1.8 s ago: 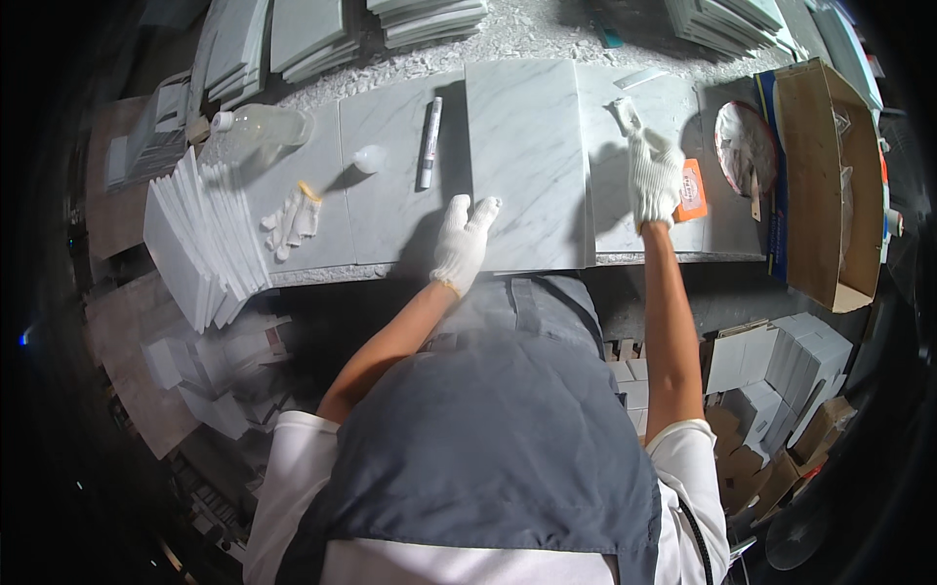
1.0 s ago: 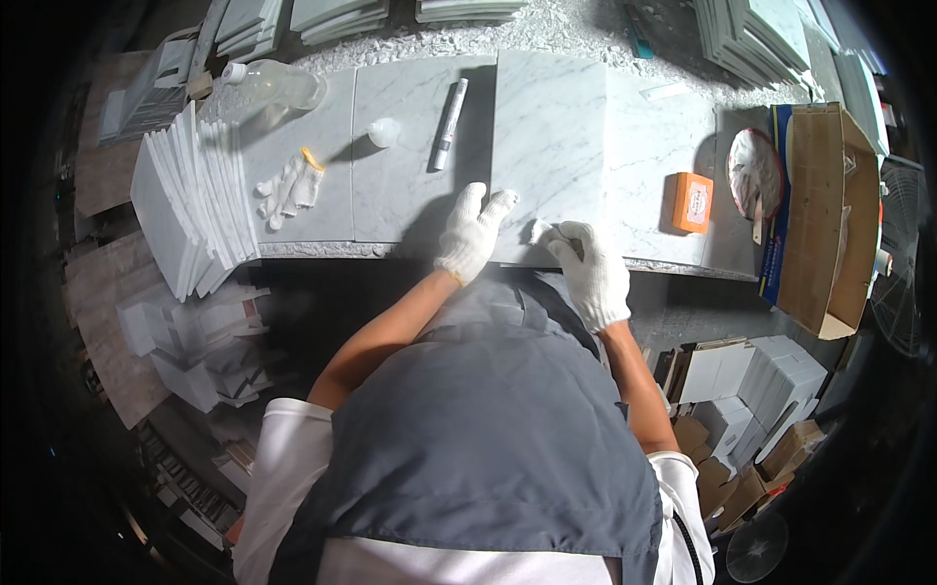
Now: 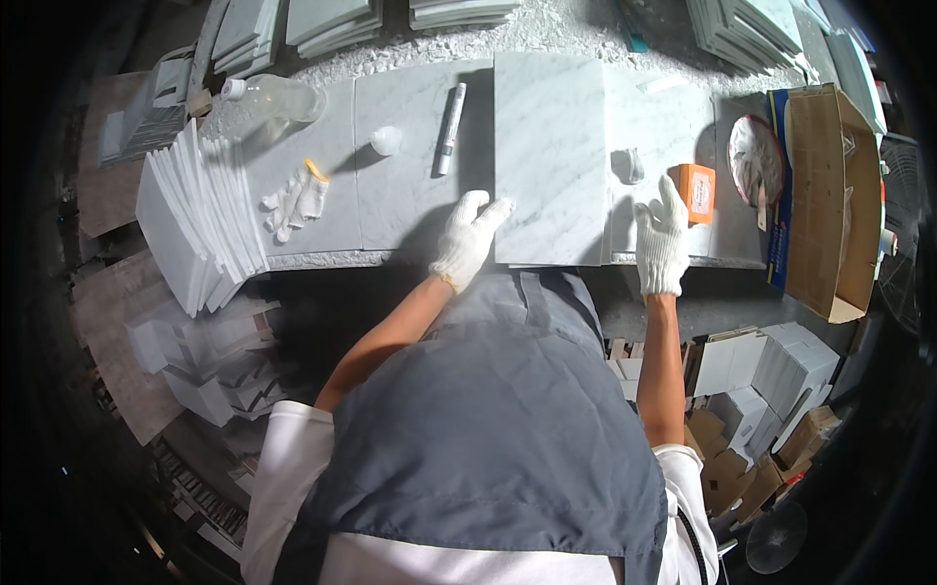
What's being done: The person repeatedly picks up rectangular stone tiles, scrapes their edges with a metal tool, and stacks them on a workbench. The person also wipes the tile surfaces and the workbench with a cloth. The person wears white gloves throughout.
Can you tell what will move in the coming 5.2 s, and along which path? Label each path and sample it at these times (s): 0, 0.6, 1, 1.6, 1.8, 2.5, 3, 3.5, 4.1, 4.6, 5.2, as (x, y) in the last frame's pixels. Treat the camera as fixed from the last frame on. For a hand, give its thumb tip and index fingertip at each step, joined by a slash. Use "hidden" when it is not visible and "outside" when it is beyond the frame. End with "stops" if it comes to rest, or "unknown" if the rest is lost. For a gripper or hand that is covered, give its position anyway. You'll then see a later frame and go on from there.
white marble tile: (550, 155) (551, 151) (556, 149) (474, 94) (467, 84) (471, 81) (471, 84) (471, 83) (473, 85) (473, 87) (520, 101)
left hand: (509, 203)/(487, 200) (520, 201)/(498, 204) (527, 183)/(516, 198) (425, 129)/(429, 131) (417, 122)/(418, 122) (428, 119)/(412, 127) (427, 119)/(410, 128) (421, 122)/(423, 122) (426, 127)/(408, 129) (429, 128)/(417, 127) (469, 141)/(468, 138)
right hand: (643, 204)/(663, 179) (591, 224)/(610, 198) (587, 224)/(607, 200) (572, 170)/(595, 142) (578, 161)/(594, 142) (575, 166)/(596, 141) (581, 162)/(593, 146) (579, 164)/(596, 144) (581, 161)/(594, 144) (579, 162)/(595, 143) (566, 161)/(582, 127)

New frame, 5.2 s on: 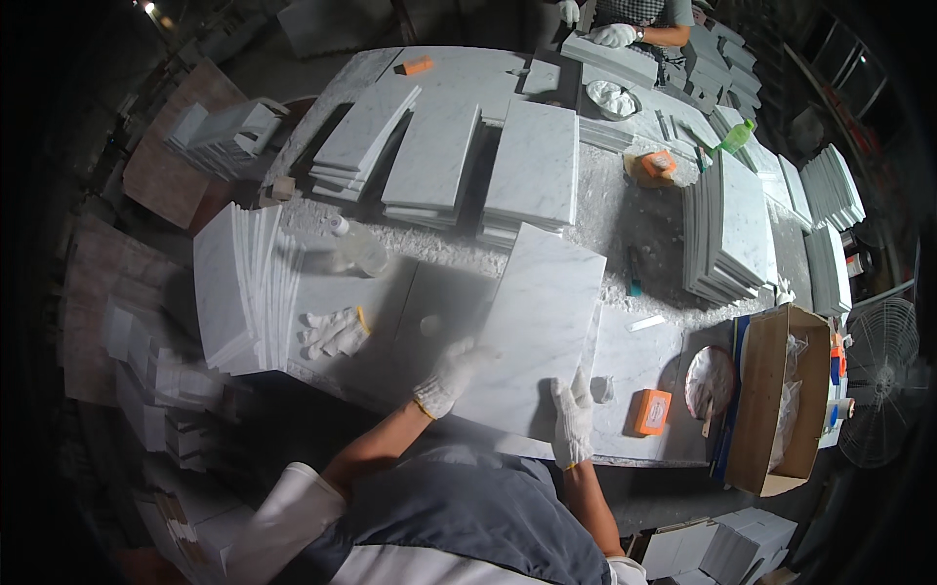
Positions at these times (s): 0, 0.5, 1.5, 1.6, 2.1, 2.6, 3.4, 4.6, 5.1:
white marble tile: (539, 331) (619, 232) (600, 181) (602, 179) (554, 141) (444, 154) (435, 152) stops
white marble tile: (576, 354) (576, 354) (576, 354) (576, 354) (576, 354) (576, 354) (576, 354) (576, 354) (569, 396)
left hand: (494, 350)/(491, 344) (566, 330)/(563, 301) (569, 342)/(565, 316) (571, 340)/(567, 313) (579, 339)/(571, 310) (598, 336)/(595, 314) (565, 319)/(565, 297) (512, 359)/(543, 345) (512, 400)/(491, 384)
right hand: (558, 381)/(576, 356) (645, 261)/(647, 244) (630, 198)/(626, 189) (636, 194)/(628, 186) (594, 153)/(586, 148) (473, 153)/(477, 146) (497, 222)/(500, 199) (579, 451)/(587, 435) (551, 448)/(560, 440)

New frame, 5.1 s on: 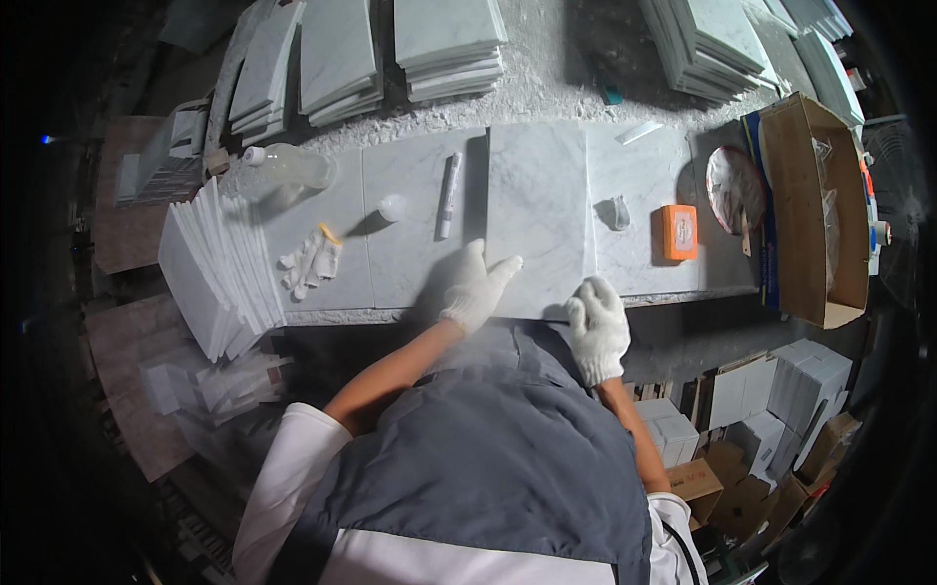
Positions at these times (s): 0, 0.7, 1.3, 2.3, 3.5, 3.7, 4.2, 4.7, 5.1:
white marble tile: (537, 219) (526, 223) (199, 266) (180, 264) (195, 282) stops
left hand: (512, 258)/(486, 248) (512, 247)/(493, 241) (180, 319)/(184, 309) (193, 265)/(183, 247) (557, 238)/(569, 193) (563, 160)/(560, 119) (549, 347)/(572, 308) (479, 299)/(472, 274) (464, 325)/(459, 304)
right hand: (573, 302)/(582, 290) (578, 303)/(579, 295) (567, 260)/(564, 231) (548, 258)/(549, 233) (625, 324)/(628, 308) (622, 335)/(625, 320) (619, 327)/(622, 312) (529, 313)/(534, 276) (514, 152)/(536, 112)

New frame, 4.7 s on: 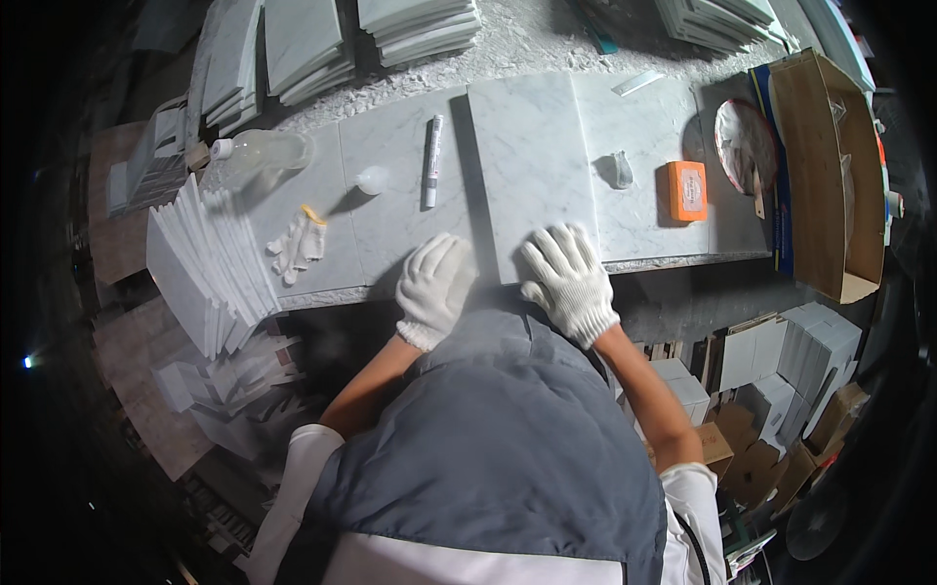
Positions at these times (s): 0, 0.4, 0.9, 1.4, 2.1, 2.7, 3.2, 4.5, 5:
flat metal scraper blade: (758, 195) (758, 195) (758, 195) (758, 195) (758, 195) (758, 195) (758, 195) (734, 152) (728, 145)
left hand: (471, 271)/(462, 244) (458, 299)/(451, 276) (472, 296)/(470, 280) (483, 293)/(474, 290) (486, 282)/(481, 279) (445, 305)/(438, 305) (458, 307)/(450, 308) (514, 287)/(516, 281) (513, 288)/(516, 279)
right hand: (526, 282)/(530, 242) (501, 109)/(523, 66) (540, 298)/(544, 260) (599, 316)/(608, 294) (602, 321)/(610, 296) (589, 285)/(583, 280) (721, 233)/(723, 221) (739, 169)/(742, 162) (736, 165)/(736, 156)

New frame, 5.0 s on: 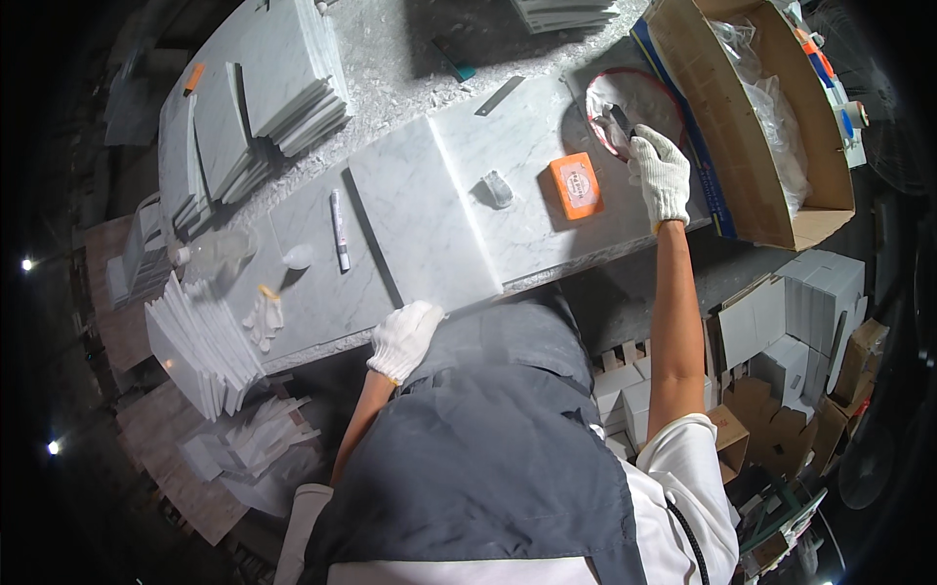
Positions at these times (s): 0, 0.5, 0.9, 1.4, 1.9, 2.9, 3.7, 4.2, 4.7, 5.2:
flat metal scraper blade: (622, 121) (609, 214) (526, 308) (517, 301) (539, 308) (508, 263) (560, 292) stops
small translucent glue bottle: (297, 256) (297, 256) (297, 256) (297, 256) (297, 256) (337, 284) (449, 305) (467, 301) stops
left hand: (434, 324)/(437, 316) (429, 312)/(433, 304) (410, 339)/(416, 332) (385, 347)/(388, 343) (325, 270)/(297, 262) (366, 281)/(350, 264) (455, 308)/(446, 292) (457, 300)/(450, 285) stops
right hand: (634, 139)/(635, 129) (618, 242)/(623, 225) (532, 331)/(543, 315) (520, 330)/(528, 312) (528, 328)/(528, 315) (513, 282)/(524, 277) (559, 317)/(564, 302) stops

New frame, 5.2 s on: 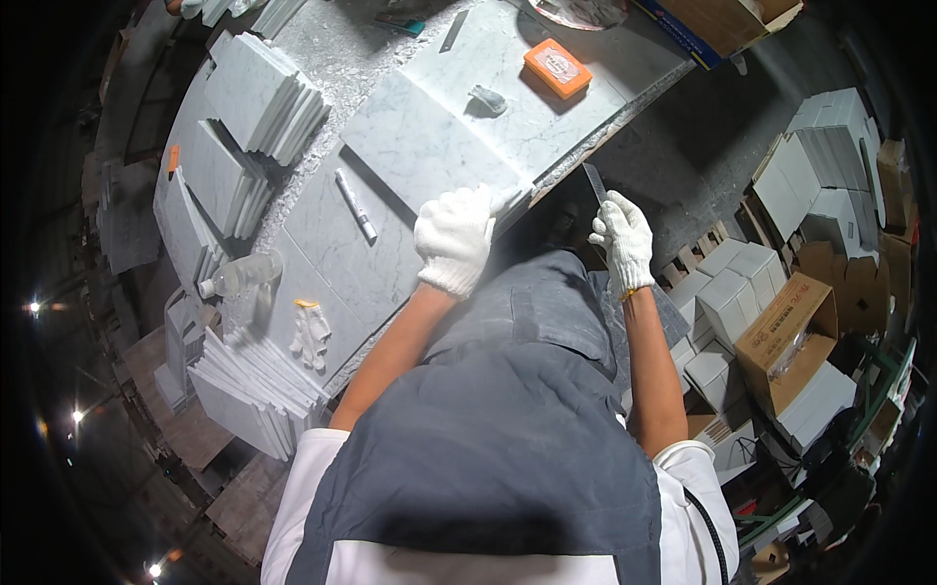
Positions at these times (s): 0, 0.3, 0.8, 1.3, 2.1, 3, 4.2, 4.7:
flat metal scraper blade: (594, 183) (595, 183) (603, 181) (582, 177) (613, 46) (585, 17) (432, 103) (414, 104)
small translucent glue bottle: (502, 199) (502, 200) (489, 202) (304, 230) (412, 204) (446, 191) (387, 234) (369, 247)
left hand: (490, 217)/(479, 199) (492, 216)/(480, 202) (480, 224)/(470, 203) (329, 225)/(323, 221) (428, 207)/(416, 203) (461, 195)/(445, 192) (402, 229)/(397, 227) (387, 246)/(382, 243)
right hand: (605, 203)/(606, 195) (606, 203)/(607, 194) (613, 202)/(611, 193) (592, 195)/(595, 185) (626, 65)/(629, 56) (597, 25)/(600, 20) (452, 101)/(455, 96) (432, 108)/(431, 94)

